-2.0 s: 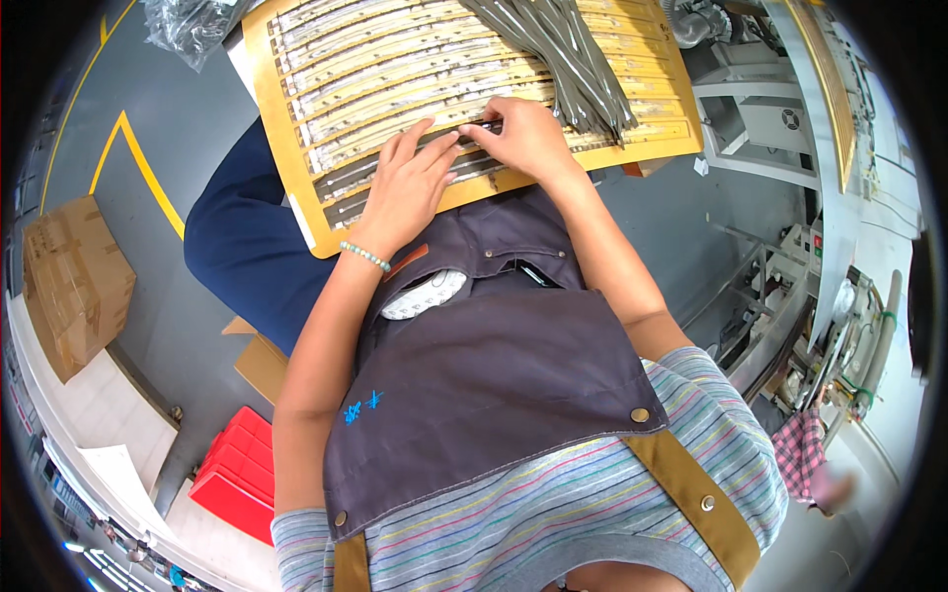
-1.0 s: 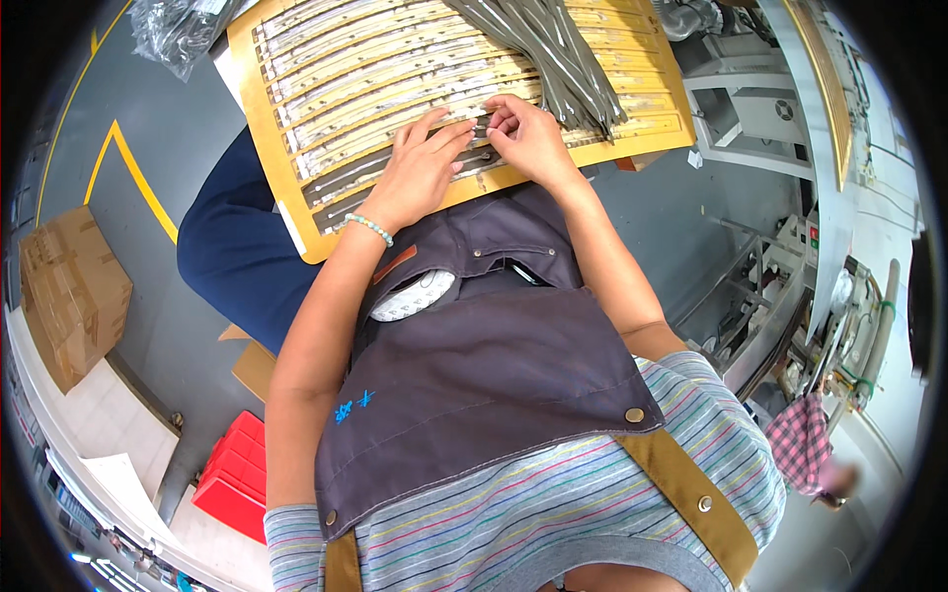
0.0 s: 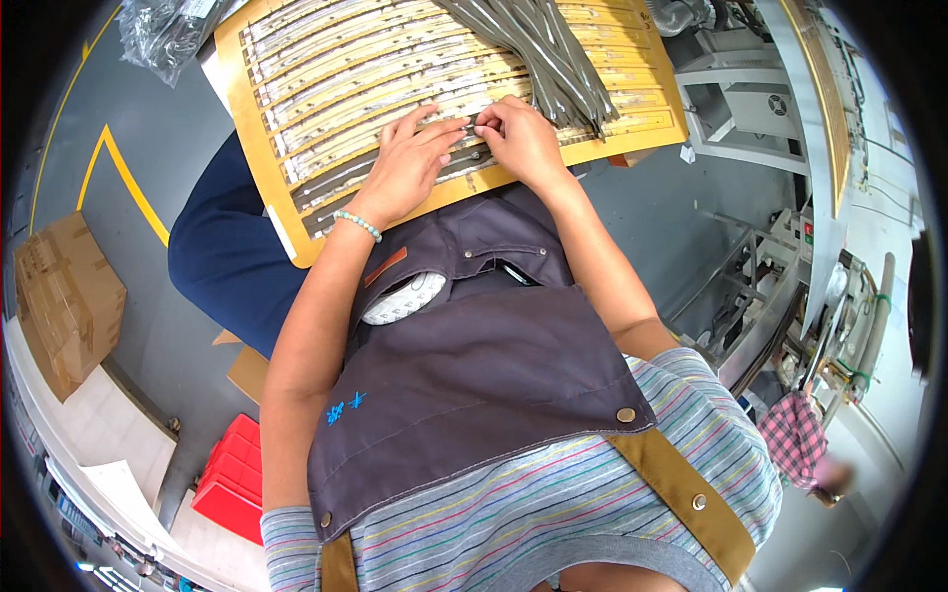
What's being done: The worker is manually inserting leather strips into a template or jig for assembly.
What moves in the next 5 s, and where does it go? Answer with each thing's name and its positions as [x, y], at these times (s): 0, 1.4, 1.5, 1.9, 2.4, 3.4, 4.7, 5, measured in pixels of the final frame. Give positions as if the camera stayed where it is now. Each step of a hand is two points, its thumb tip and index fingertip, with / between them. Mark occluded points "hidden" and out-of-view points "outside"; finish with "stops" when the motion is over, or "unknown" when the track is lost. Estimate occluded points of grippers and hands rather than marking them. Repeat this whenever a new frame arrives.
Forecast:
gray zipper strip: [364, 166] [363, 166] [379, 158] [388, 155] [369, 165] [396, 153] [362, 161] [362, 161]
gray zipper strip: hidden hidden hidden hidden hidden hidden [438, 109] [433, 161]
left hand: [444, 158]/[464, 136] [441, 175]/[451, 136] [401, 191]/[412, 153] [299, 228]/[308, 200] [344, 194]/[348, 179] [321, 225]/[323, 192] [432, 185]/[435, 135] [426, 191]/[437, 186]
right hand: [482, 132]/[483, 130] [516, 119]/[519, 115] [514, 118]/[518, 114] [515, 120]/[520, 116] [403, 160]/[403, 153] [474, 152]/[473, 144] [459, 139]/[455, 137] [470, 128]/[450, 140]

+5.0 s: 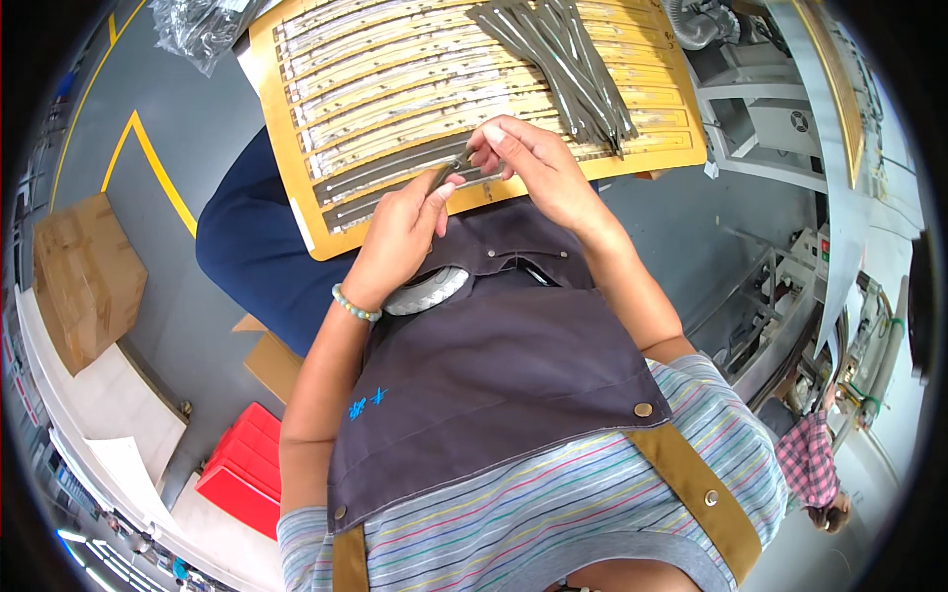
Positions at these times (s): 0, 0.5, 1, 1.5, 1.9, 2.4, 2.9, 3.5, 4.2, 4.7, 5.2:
gray zipper strip: [453, 166] [434, 217] [402, 158] [422, 152] [383, 140] [386, 137] [386, 138] [385, 138] [392, 135] [391, 136] [404, 128]
left hand: [446, 194]/[457, 190] [419, 233]/[437, 243] [320, 173]/[330, 171] [390, 181]/[388, 173] [314, 170]/[308, 171] [316, 164]/[308, 169] [312, 157]/[261, 167] [316, 156]/[286, 161] [322, 156]/[286, 164] [321, 155]/[287, 163] [394, 147]/[389, 123]
right hand: [488, 136]/[470, 146] [458, 207]/[456, 203] [478, 121]/[482, 125] [482, 123]/[486, 126] [457, 117]/[463, 121] [459, 110]/[465, 115] [454, 112]/[463, 115] [455, 113]/[461, 114] [459, 115]/[470, 113] [456, 113]/[468, 109] [482, 97]/[492, 100]

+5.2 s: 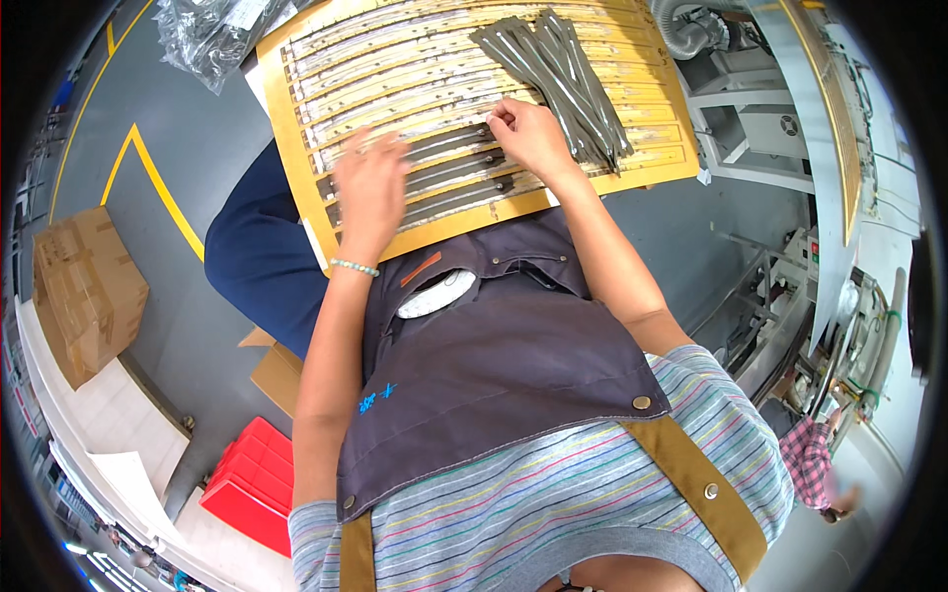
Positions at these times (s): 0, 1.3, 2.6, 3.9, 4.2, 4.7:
gray zipper strip: [415, 149] [399, 162] [426, 151] [376, 154] stops
gray zipper strip: hidden hidden hidden [425, 192] [391, 135] [390, 133]
left hand: [406, 168]/[402, 145] [465, 157]/[482, 141] [397, 190]/[413, 161] [367, 220]/[375, 219] [321, 160]/[317, 169] [321, 158]/[317, 170]
right hand: [488, 120]/[497, 122] [496, 131]/[493, 118] [558, 123]/[572, 119] [491, 176]/[491, 176] [467, 113]/[478, 117] [461, 110]/[474, 114]

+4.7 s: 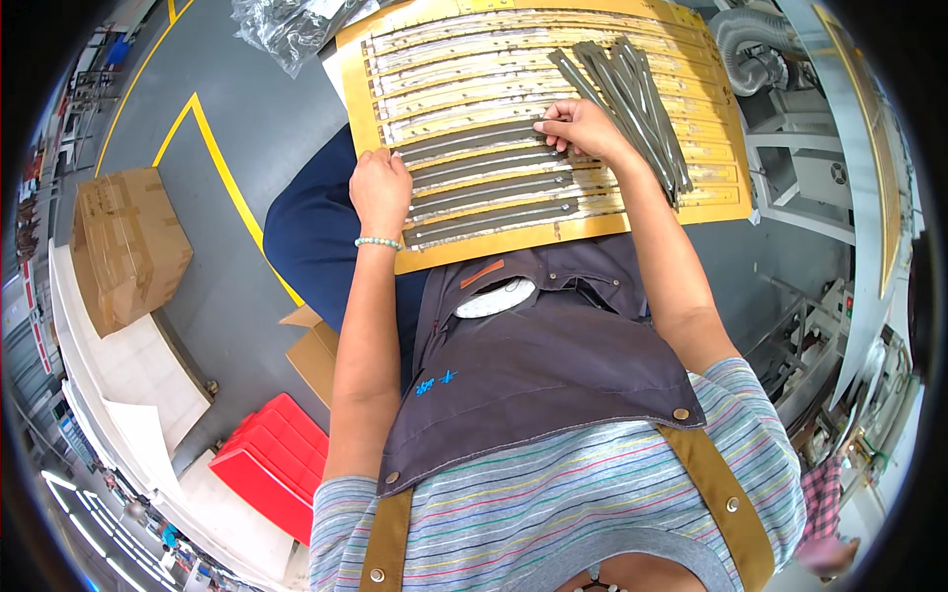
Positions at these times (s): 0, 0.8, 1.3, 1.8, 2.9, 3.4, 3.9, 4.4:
left hand: [396, 153]/[390, 164] [394, 148]/[349, 138] [402, 145]/[348, 139] [400, 145]/[346, 143] [529, 155]/[543, 134] [529, 147]/[547, 132] [530, 144]/[548, 130] [535, 154]/[553, 134]
right hand: [536, 127]/[548, 132] [536, 122]/[543, 129] [532, 125]/[541, 127] [534, 125]/[544, 124] [557, 121]/[559, 123] [563, 125]/[563, 117] [564, 126]/[566, 121] [602, 118]/[604, 116]

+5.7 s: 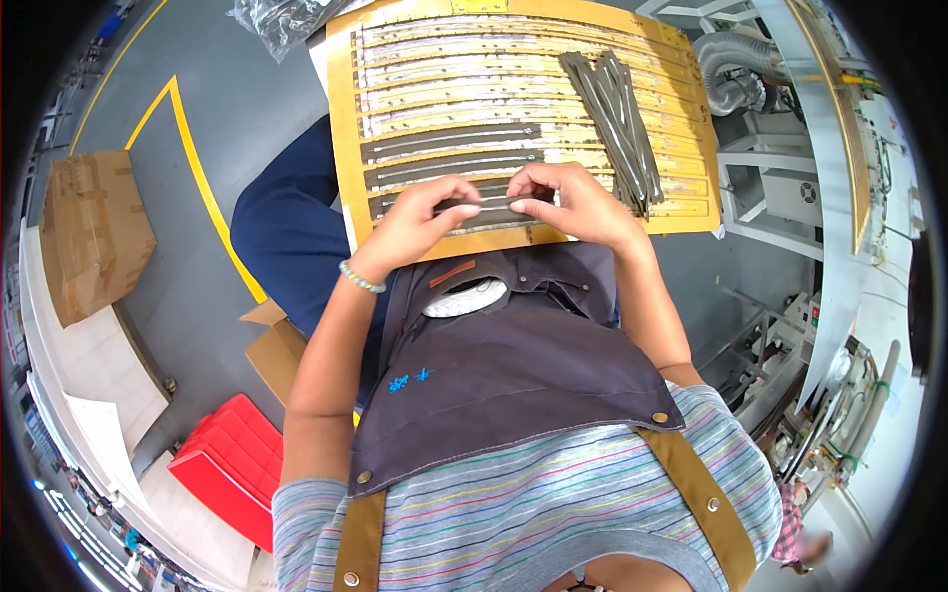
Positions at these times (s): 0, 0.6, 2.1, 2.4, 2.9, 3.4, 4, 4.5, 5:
gray zipper strip: [493, 204] [442, 117] stops
left hand: [478, 220]/[478, 204] [370, 124]/[363, 126] [372, 118]/[323, 116] [372, 120]/[322, 116] [397, 112]/[365, 85] [507, 133]/[519, 114] [498, 122]/[520, 110] [502, 124]/[522, 113] [508, 132]/[526, 116]
right hand: [518, 208]/[519, 200] [514, 108]/[523, 115] [507, 104]/[517, 105] [507, 106]/[518, 106] [517, 103]/[529, 106] [533, 103]/[536, 106] [532, 110]/[535, 101] [537, 108]/[541, 105] [604, 114]/[606, 113]

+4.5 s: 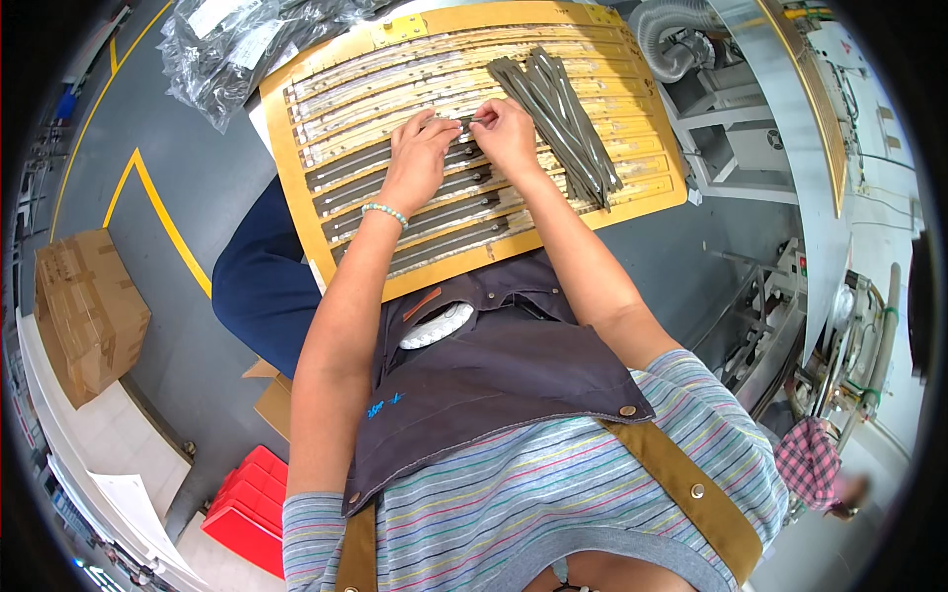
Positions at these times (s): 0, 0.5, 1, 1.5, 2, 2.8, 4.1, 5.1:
gray zipper strip: hidden hidden [539, 121] [421, 189] [378, 129] stops
left hand: [442, 148]/[460, 132] [449, 155]/[463, 135] [346, 179]/[346, 158] [379, 188]/[381, 182] [310, 152]/[310, 154] [301, 154]/[299, 158] [312, 148]/[271, 146] [440, 131]/[446, 110]
right hand: [474, 123]/[478, 120] [541, 114]/[543, 112] [536, 102]/[535, 104] [468, 189]/[471, 188] [451, 108]/[459, 113] [434, 104]/[447, 108] [437, 105]/[448, 103] [461, 95]/[465, 98]

